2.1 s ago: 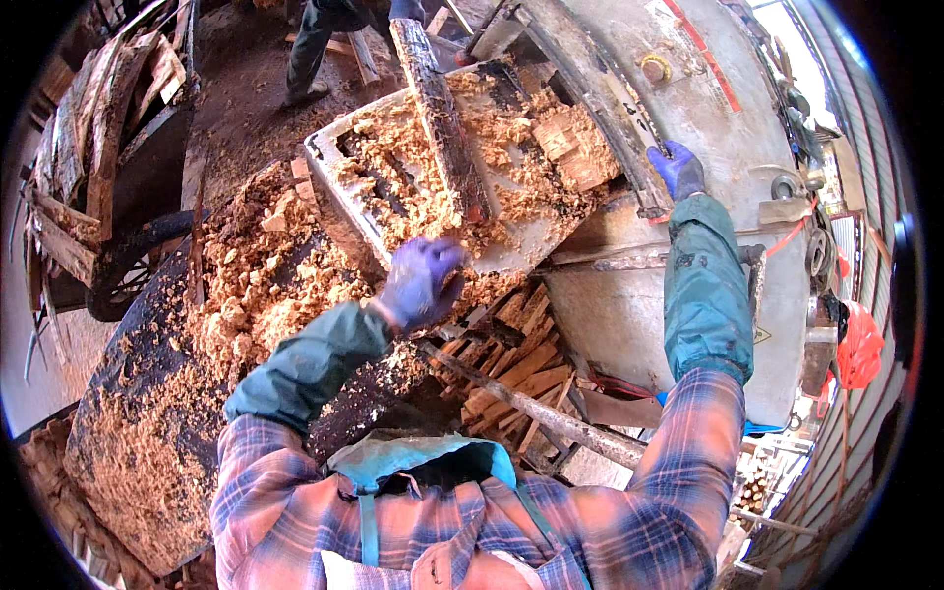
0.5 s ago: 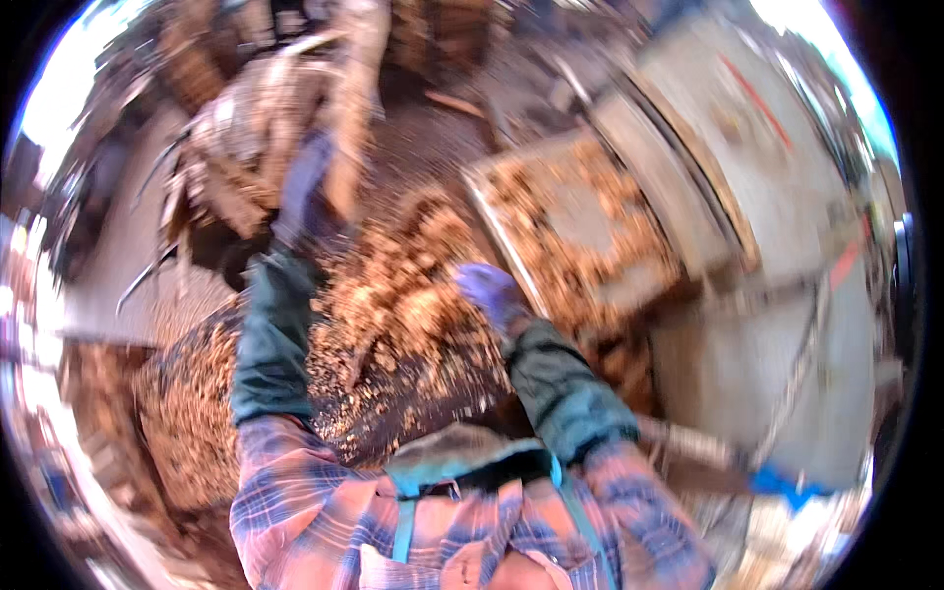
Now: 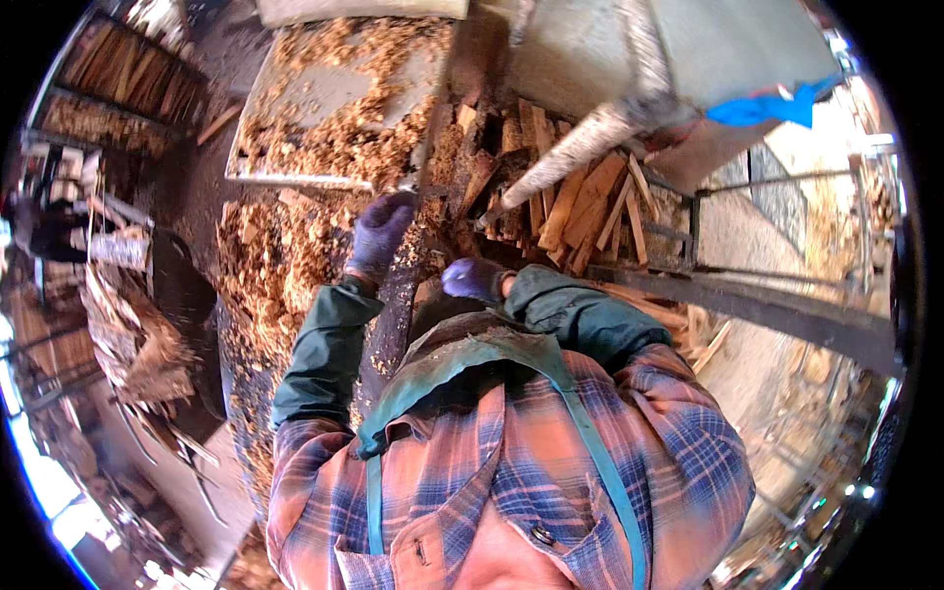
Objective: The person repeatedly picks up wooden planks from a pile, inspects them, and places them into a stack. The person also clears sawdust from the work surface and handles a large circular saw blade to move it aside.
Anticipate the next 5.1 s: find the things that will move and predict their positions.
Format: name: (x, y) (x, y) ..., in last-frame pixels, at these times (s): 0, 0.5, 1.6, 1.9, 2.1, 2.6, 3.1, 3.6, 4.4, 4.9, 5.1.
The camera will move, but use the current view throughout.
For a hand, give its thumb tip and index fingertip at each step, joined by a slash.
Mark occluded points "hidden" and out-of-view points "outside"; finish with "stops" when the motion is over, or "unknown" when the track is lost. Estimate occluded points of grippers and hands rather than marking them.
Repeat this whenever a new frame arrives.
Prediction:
wide plank with bark edge: hidden hidden hidden (436, 261) (453, 255) (450, 253) (429, 210) (490, 324) (602, 336) (621, 373) (625, 409)
narrow wooden plank: hidden hidden hidden hidden hidden (448, 209) (471, 231) (521, 315) (576, 358) (606, 400) (599, 392)
left hand: (406, 208)/(408, 195) (520, 265)/(523, 257) (459, 207)/(449, 196) (427, 223)/(429, 227) (448, 227)/(452, 227) (441, 236)/(448, 233) (438, 212)/(435, 202) (481, 343)/(494, 325) (574, 350)/(575, 340) (602, 374)/(602, 366) (607, 410)/(608, 407)
right hand: (446, 295)/(445, 289) (529, 274)/(523, 274) (461, 184)/(453, 178) (446, 123)/(452, 106) (449, 108)/(454, 96) (476, 165)/(474, 156) (525, 226)/(526, 215) (548, 365)/(541, 363) (593, 456)/(584, 446) (611, 461)/(607, 452) (616, 452)/(612, 439)

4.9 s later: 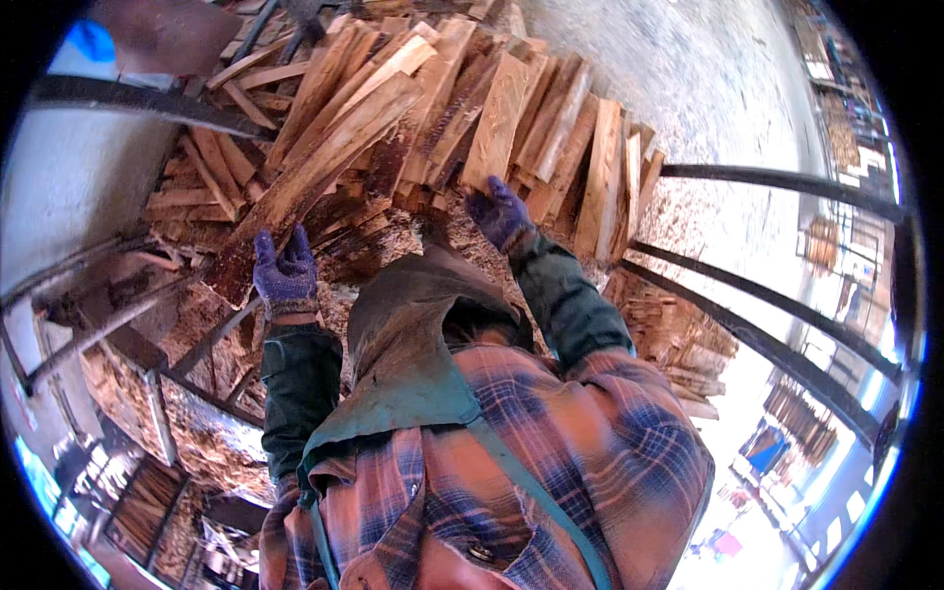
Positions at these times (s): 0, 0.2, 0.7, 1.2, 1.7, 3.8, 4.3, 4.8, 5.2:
wide plank with bark edge: (317, 170) (393, 154) (555, 204) (595, 164) (595, 164) hidden hidden hidden hidden
short pale plank: (633, 184) (633, 184) (633, 184) (633, 184) (623, 157) hidden hidden hidden hidden
long pale plank: (372, 84) (372, 84) (372, 84) (372, 84) (372, 84) (372, 84) (357, 127) (354, 104) (348, 94)
left hand: (263, 235)/(271, 222) (330, 216)/(340, 206) (422, 281)/(429, 269) (469, 193)/(466, 195) (549, 121)/(528, 96) (386, 190)/(385, 189) (308, 191)/(313, 185) (403, 160)/(389, 160) (409, 302)/(411, 297)
right hand: (489, 182)/(477, 181) (458, 178)/(433, 181) (550, 190)/(549, 191) (573, 238)/(583, 236) (612, 188)/(627, 179) (418, 122)/(412, 109) (281, 123)/(286, 110) (354, 118)/(336, 116) (373, 160)/(372, 156)

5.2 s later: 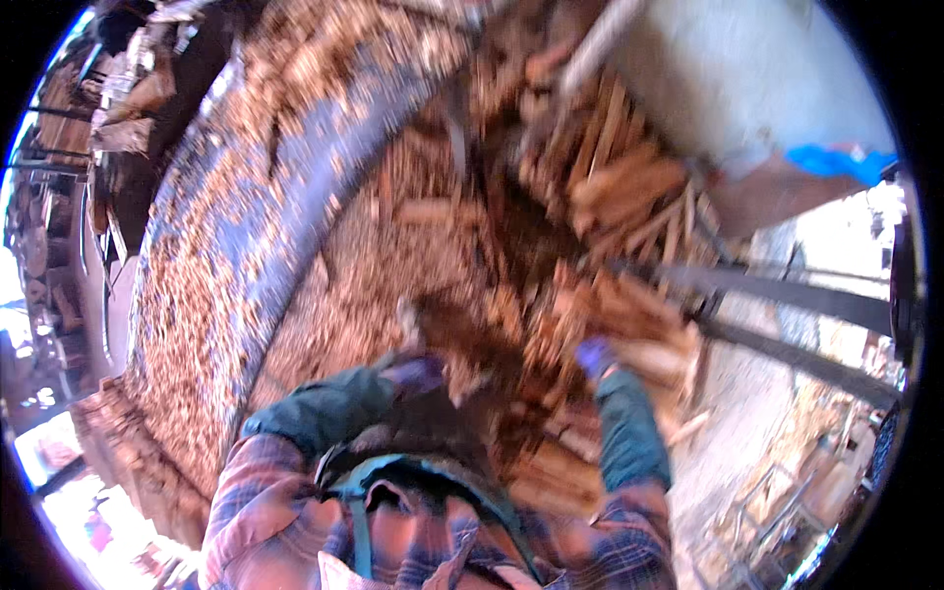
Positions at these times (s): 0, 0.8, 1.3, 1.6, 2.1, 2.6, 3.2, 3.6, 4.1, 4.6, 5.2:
bundle of sawn boards: hidden outside outside outside outside outside outside outside outside outside (433, 21)
thin pale slat: hidden hidden hidden hidden hidden hidden hidden (540, 25) (426, 63) (120, 77) (120, 77)
pale edge board: hidden hidden hidden hidden hidden outside outside outside outside (244, 33) outside
left hand: (444, 376)/(445, 372) (365, 107)/(375, 75) outside outside outside outside outside outside (267, 46)/(246, 21) (216, 130)/(207, 115) outside/(352, 3)
right hand: (582, 355)/(584, 352) outside outside outside outside outside outside outside/(509, 11) (338, 136)/(341, 135) outside (487, 1)/(501, 0)

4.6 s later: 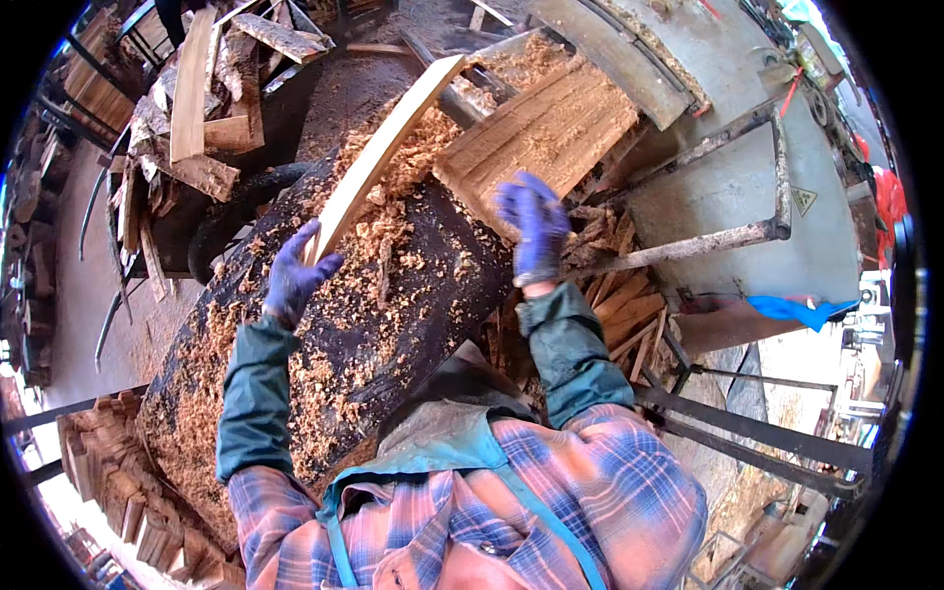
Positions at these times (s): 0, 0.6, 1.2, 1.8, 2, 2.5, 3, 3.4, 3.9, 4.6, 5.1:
bundle of sawn boards: (538, 140) (509, 171) (424, 286) (126, 505) (93, 504) hidden hidden hidden hidden hidden hidden
pale edge board: (381, 155) (498, 95) (353, 295) (154, 571) hidden hidden hidden hidden hidden hidden hidden
long bark-edged strip: hidden hidden hidden hidden hidden hidden hidden hidden (541, 348) (482, 302) (487, 341)
left hand: (342, 254)/(322, 223) (471, 148)/(465, 147) (373, 386)/(356, 334) (176, 584)/(164, 565) (114, 541)/(118, 531) (113, 482)/(120, 476) (156, 404)/(149, 396) (347, 334)/(320, 299) (483, 397)/(493, 382) (487, 282)/(483, 279) (500, 308)/(501, 308)
right hand: (525, 188)/(519, 174) (569, 187)/(576, 183) (459, 308)/(456, 298) (95, 502)/(87, 492) (71, 466)/(65, 457) (257, 505)/(273, 497) (354, 460)/(368, 458) (514, 390)/(502, 393) (496, 404)/(488, 401) (496, 286)/(496, 283) (501, 323)/(501, 318)

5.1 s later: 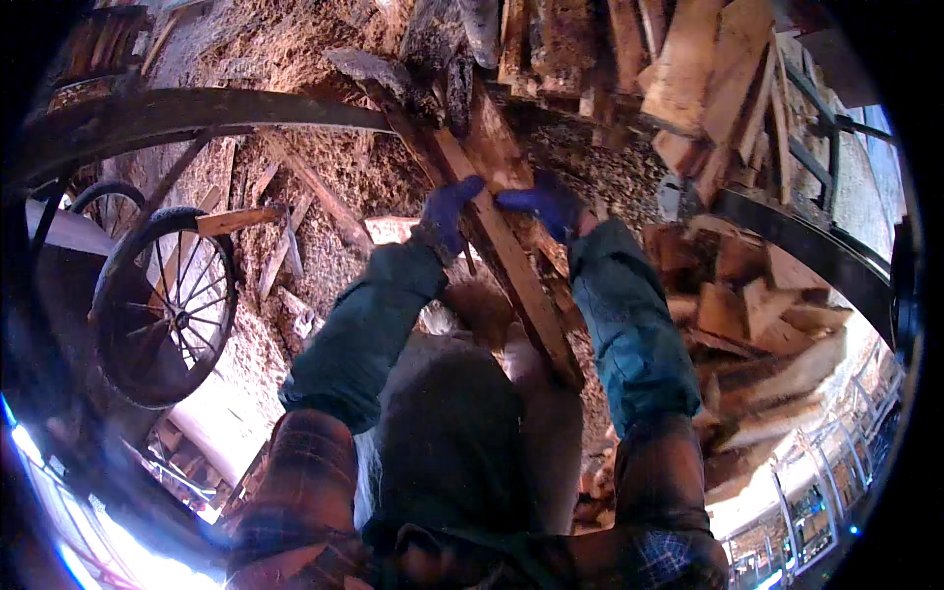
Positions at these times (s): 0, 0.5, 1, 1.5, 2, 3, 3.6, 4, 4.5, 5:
long bark-edged strip: (499, 251) (541, 532) (312, 552) (387, 538) outside hidden hidden hidden hidden hidden
flat sawdust-covered plank: (504, 159) (622, 391) (748, 476) (739, 548) outside hidden outside (320, 585) (199, 508) (50, 261)
left hand: (475, 182)/(483, 177) (537, 505)/(550, 476) unknown
right hand: (502, 205)/(503, 189) (603, 565)/(609, 530) (684, 575)/(715, 554) (696, 569)/(710, 551) (677, 514)/(666, 498) outside outside (329, 588)/(320, 569) (193, 510)/(187, 495) (34, 178)/(32, 167)

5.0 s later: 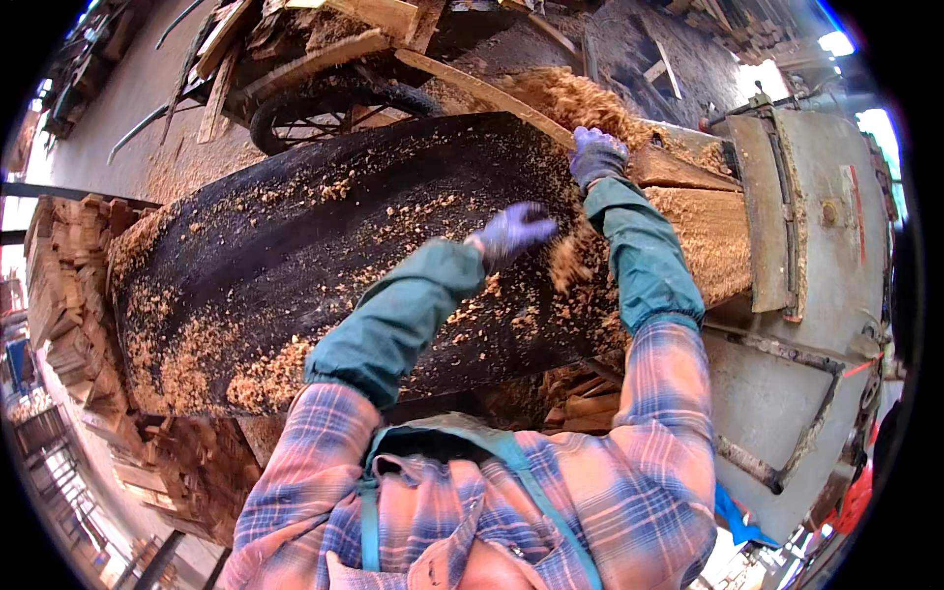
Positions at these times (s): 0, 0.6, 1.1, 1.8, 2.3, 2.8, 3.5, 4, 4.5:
flat sawdust-covered plank: (490, 96) (247, 238) (32, 342) hidden hidden hidden hidden hidden hidden
sawdust-covered bundle of boards: (704, 239) (704, 239) (704, 239) (704, 239) (631, 237) (617, 236) (619, 239) (588, 229) (547, 238)
thick edge plank: hidden hidden hidden (638, 171) (638, 171) (601, 179) (395, 108) outside outside
left hand: (547, 222)/(546, 214) (338, 338)/(344, 317) (51, 329)/(55, 327) (112, 300)/(112, 305) (532, 158)/(550, 116) (503, 195)/(505, 171) (319, 185)/(355, 170) (558, 163)/(553, 133) (565, 198)/(554, 198)
right hand: (572, 147)/(579, 138) (295, 308)/(295, 292) (183, 295)/(185, 289) (328, 326)/(336, 316) (631, 320)/(616, 302) (601, 309)/(594, 293) (597, 316)/(587, 294) (605, 325)/(593, 297) (588, 316)/(585, 292)

